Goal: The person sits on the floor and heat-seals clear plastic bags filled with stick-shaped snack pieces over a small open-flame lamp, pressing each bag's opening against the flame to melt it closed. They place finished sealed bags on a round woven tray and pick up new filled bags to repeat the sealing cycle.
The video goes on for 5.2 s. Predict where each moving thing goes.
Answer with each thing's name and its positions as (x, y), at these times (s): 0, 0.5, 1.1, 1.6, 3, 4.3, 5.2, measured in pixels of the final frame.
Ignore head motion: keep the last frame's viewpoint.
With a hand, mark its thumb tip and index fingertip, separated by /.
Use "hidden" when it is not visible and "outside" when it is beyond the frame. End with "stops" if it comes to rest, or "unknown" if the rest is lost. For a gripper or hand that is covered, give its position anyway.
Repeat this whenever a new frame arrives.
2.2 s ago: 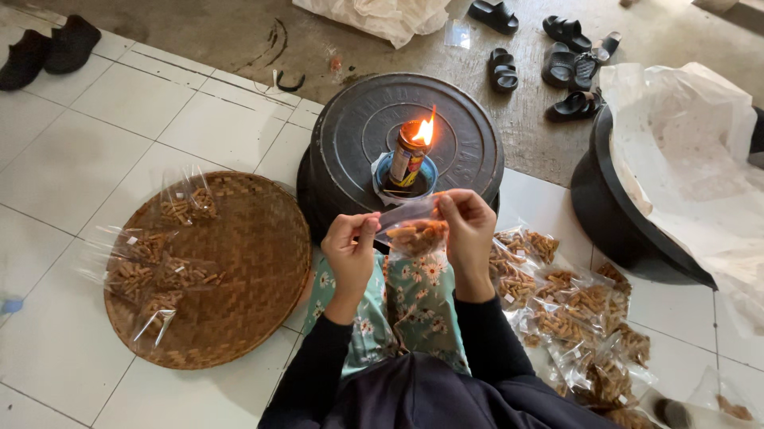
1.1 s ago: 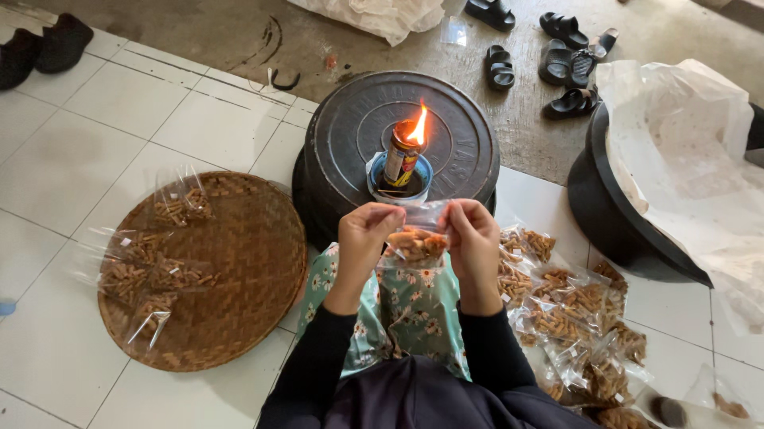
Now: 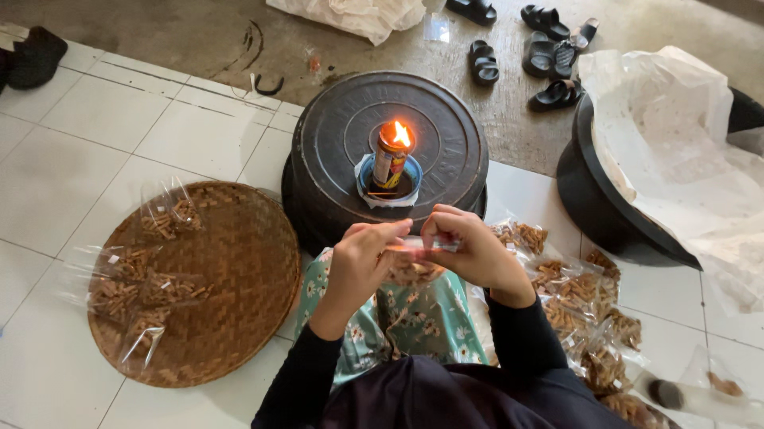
clear plastic bag of snack sticks: (415, 261) (412, 263) (432, 276) (420, 257) (411, 204) (426, 195) (437, 191)
left hand: (403, 248)/(407, 220) (404, 241)/(398, 209) (410, 256)/(404, 250) (404, 223)/(405, 215) (371, 185)/(376, 181) (388, 174)/(391, 173) (403, 167)/(404, 169)
right hand: (420, 258)/(432, 245) (425, 246)/(432, 231) (441, 249)/(440, 248) (437, 221)/(433, 222) (419, 158)/(412, 164) (433, 146)/(427, 155) (447, 143)/(443, 150)

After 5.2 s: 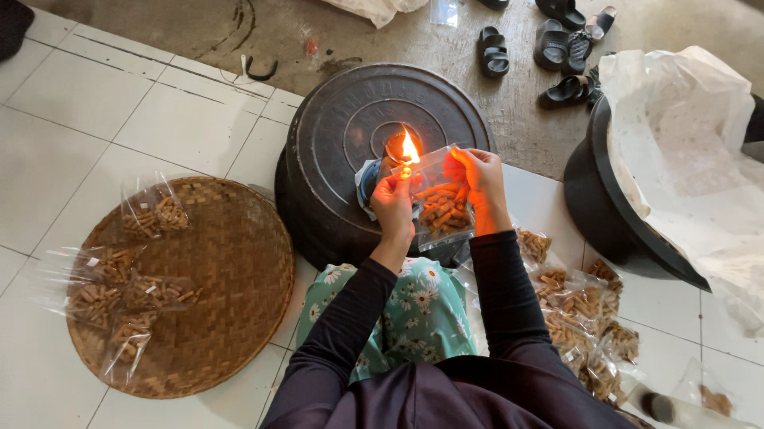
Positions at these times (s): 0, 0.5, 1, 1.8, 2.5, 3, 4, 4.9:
clear plastic bag of snack sticks: (443, 200) (448, 200) (453, 199) (455, 197) (443, 198) (420, 210) (447, 301) hidden
left hand: (407, 173)/(408, 175) (415, 172)/(417, 168) (423, 171)/(425, 169) (421, 170)/(423, 168) (403, 176)/(404, 176) (379, 191)/(381, 191) (442, 290)/(446, 278) (220, 310)/(208, 305)
right hand: (456, 148)/(451, 155) (465, 148)/(459, 155) (474, 147)/(468, 154) (473, 144)/(467, 151) (453, 143)/(448, 151) (434, 161)/(425, 170) (467, 270)/(458, 270) (555, 280)/(551, 273)

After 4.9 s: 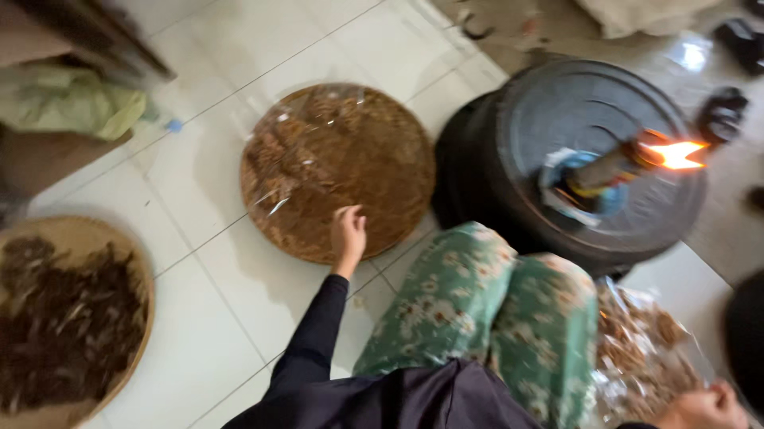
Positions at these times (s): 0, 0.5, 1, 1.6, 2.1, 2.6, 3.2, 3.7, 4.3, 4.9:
clear plastic bag of snack sticks: (308, 170) (308, 170) (312, 174) (422, 205) (430, 200) (477, 209) (592, 291) (572, 290) (583, 284) (558, 309)
small brown snack stick: hidden hidden (341, 189) hidden hidden (482, 195) hidden hidden hidden hidden
left hand: (364, 212)/(357, 203) (337, 203)/(332, 184) (307, 162)/(310, 156) (402, 185)/(418, 183) (342, 204)/(343, 196) (476, 194)/(474, 182) (433, 318)/(429, 272) (609, 260)/(608, 235) (588, 251)/(590, 229) (570, 288)/(579, 281)
right hand: (699, 377)/(697, 369) (597, 366)/(602, 359) (626, 355)/(642, 339) (428, 205)/(426, 192) (447, 205)/(446, 200) (496, 219)/(488, 210) (636, 303)/(640, 296) (649, 291)/(647, 283) (663, 283)/(683, 279) (628, 316)/(637, 312)

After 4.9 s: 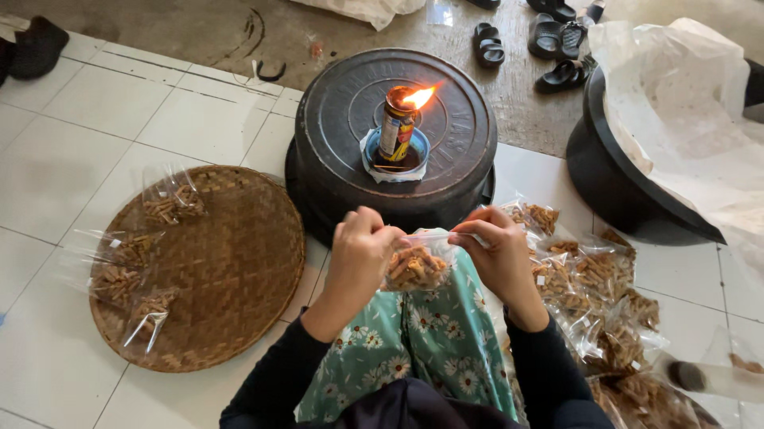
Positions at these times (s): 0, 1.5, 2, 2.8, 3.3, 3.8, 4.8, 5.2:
clear plastic bag of snack sticks: (417, 263) (403, 293) (392, 294) (394, 304) (390, 303) (412, 227) (421, 182) (421, 181)
left hand: (398, 243)/(400, 234) (399, 258)/(395, 257) (374, 264)/(373, 266) (390, 278)/(388, 276) (387, 266)/(384, 267) (399, 189)/(399, 193) (396, 149)/(402, 155) (396, 148)/(402, 153)
right hand: (452, 237)/(456, 230) (403, 259)/(406, 257) (405, 258)/(408, 259) (405, 273)/(404, 271) (398, 269)/(392, 270) (426, 192)/(417, 191) (425, 140)/(422, 144) (424, 138)/(421, 141)

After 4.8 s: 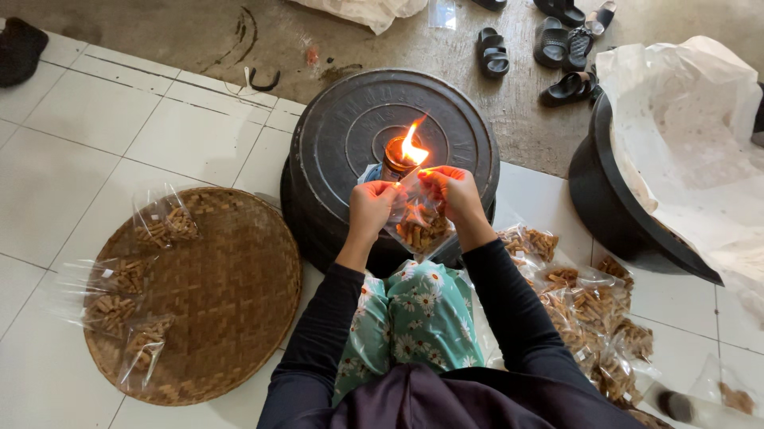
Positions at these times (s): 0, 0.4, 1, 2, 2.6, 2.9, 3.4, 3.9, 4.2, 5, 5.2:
clear plastic bag of snack sticks: (421, 219) (421, 218) (423, 217) (424, 209) (427, 208) (430, 206) (433, 203) (436, 201) (438, 199) stops
left hand: (396, 186)/(402, 191) (396, 185)/(402, 190) (397, 183)/(402, 190) (396, 179)/(400, 181) (395, 177)/(399, 178) (395, 178)/(400, 179) (395, 178)/(399, 179) (397, 176)/(401, 177) (399, 175)/(402, 176) (403, 175)/(396, 178) (406, 174)/(391, 180)
right hand: (427, 173)/(423, 177) (426, 171)/(422, 174) (428, 169)/(423, 172) (437, 167)/(431, 166) (441, 162)/(437, 161) (444, 159)/(440, 159) (447, 155)/(444, 156) (450, 155)/(447, 156) (452, 152)/(449, 153) (456, 151)/(453, 152) (458, 150)/(454, 151)

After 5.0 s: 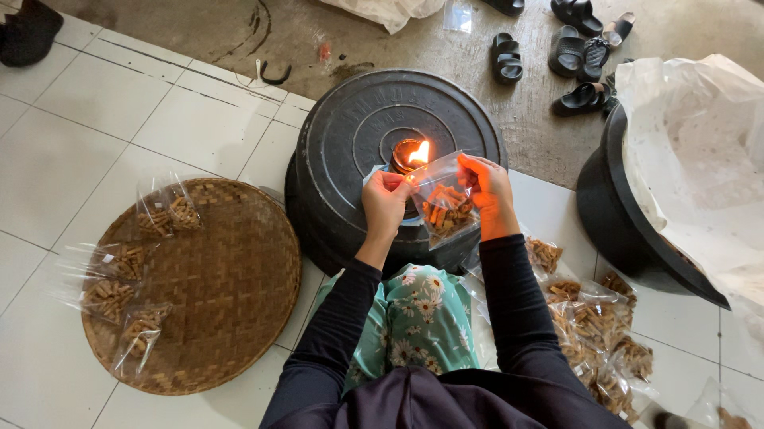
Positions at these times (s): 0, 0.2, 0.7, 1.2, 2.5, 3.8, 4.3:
clear plastic bag of snack sticks: (446, 203) (448, 202) (454, 199) (456, 198) (463, 200) (446, 201) (434, 204)
left hand: (410, 179)/(403, 181) (413, 177)/(398, 182) (419, 177)/(399, 183) (424, 176)/(400, 177) (433, 176)/(407, 180) (405, 180)/(384, 185) (391, 186)/(371, 192)
right hand: (466, 156)/(462, 157) (468, 155)/(464, 157) (474, 153)/(470, 156) (478, 153)/(473, 155) (487, 152)/(482, 155) (466, 153)/(463, 156) (452, 155)/(450, 158)

